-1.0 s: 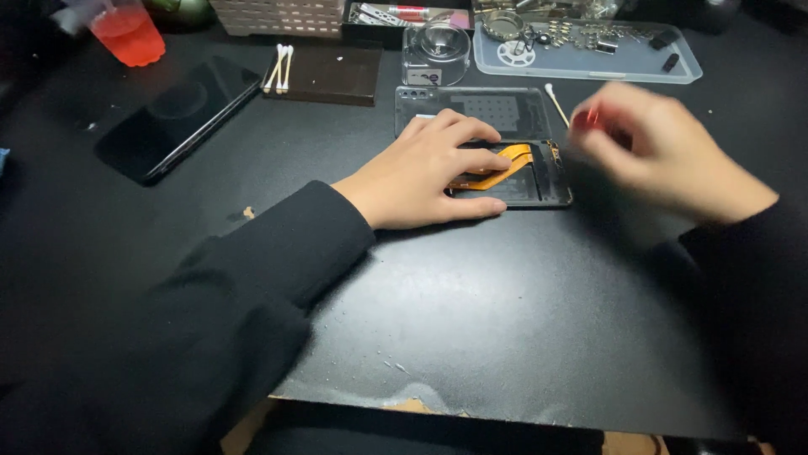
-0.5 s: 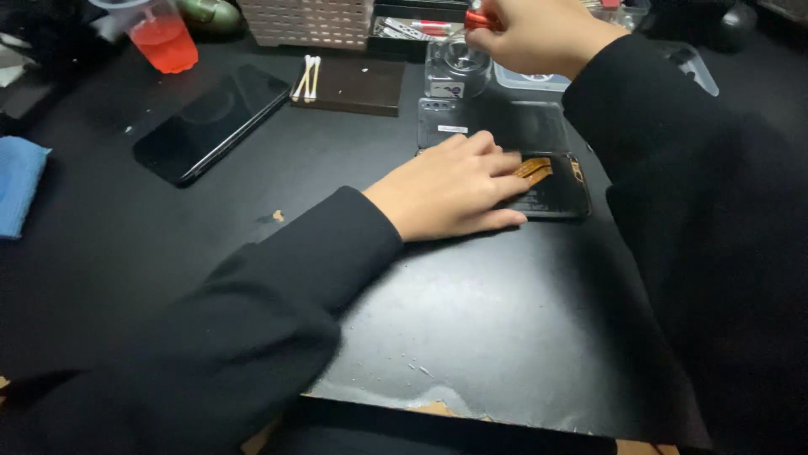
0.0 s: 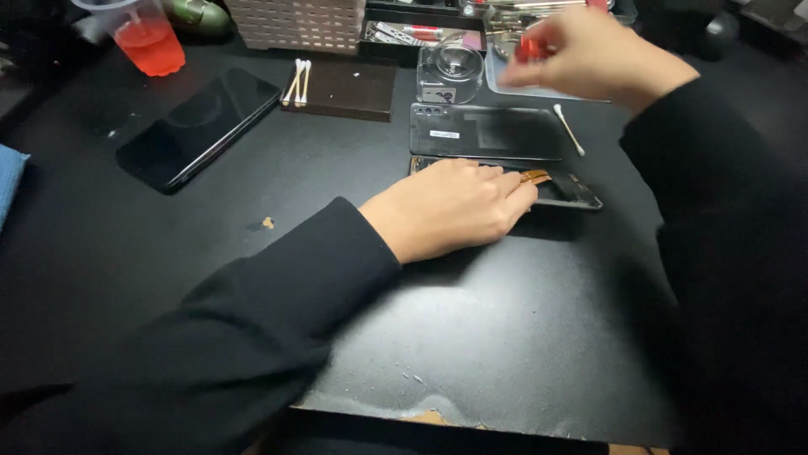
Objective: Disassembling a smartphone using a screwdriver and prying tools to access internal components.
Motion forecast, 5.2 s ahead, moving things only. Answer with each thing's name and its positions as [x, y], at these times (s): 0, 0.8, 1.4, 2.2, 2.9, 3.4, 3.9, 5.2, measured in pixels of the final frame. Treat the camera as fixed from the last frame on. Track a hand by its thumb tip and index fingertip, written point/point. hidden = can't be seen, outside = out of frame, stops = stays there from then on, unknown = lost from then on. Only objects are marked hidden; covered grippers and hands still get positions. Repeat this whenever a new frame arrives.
opened smartphone with orange flex cables: [511, 185] [513, 190] [488, 178] [497, 159] [473, 142] [479, 153] stops
dark phone back cover: [486, 131] [626, 87] [683, 180] [690, 176] [703, 168] stops
red precision screwdriver: [530, 48] [708, 48] [763, 148] [628, 107] [640, 85] [639, 75] [592, 62] [548, 44]
left hand: [501, 194]/[515, 195] [503, 192]/[526, 195] [443, 178]/[470, 194] [531, 154]/[517, 105] [451, 174]/[483, 162] [500, 182]/[499, 160] stops
right hand: [497, 82]/[530, 84] [664, 74]/[668, 57] [708, 185]/[755, 170] [603, 107]/[644, 118] [642, 76]/[646, 75] [630, 58]/[694, 35] [577, 58]/[627, 25] [521, 47]/outside

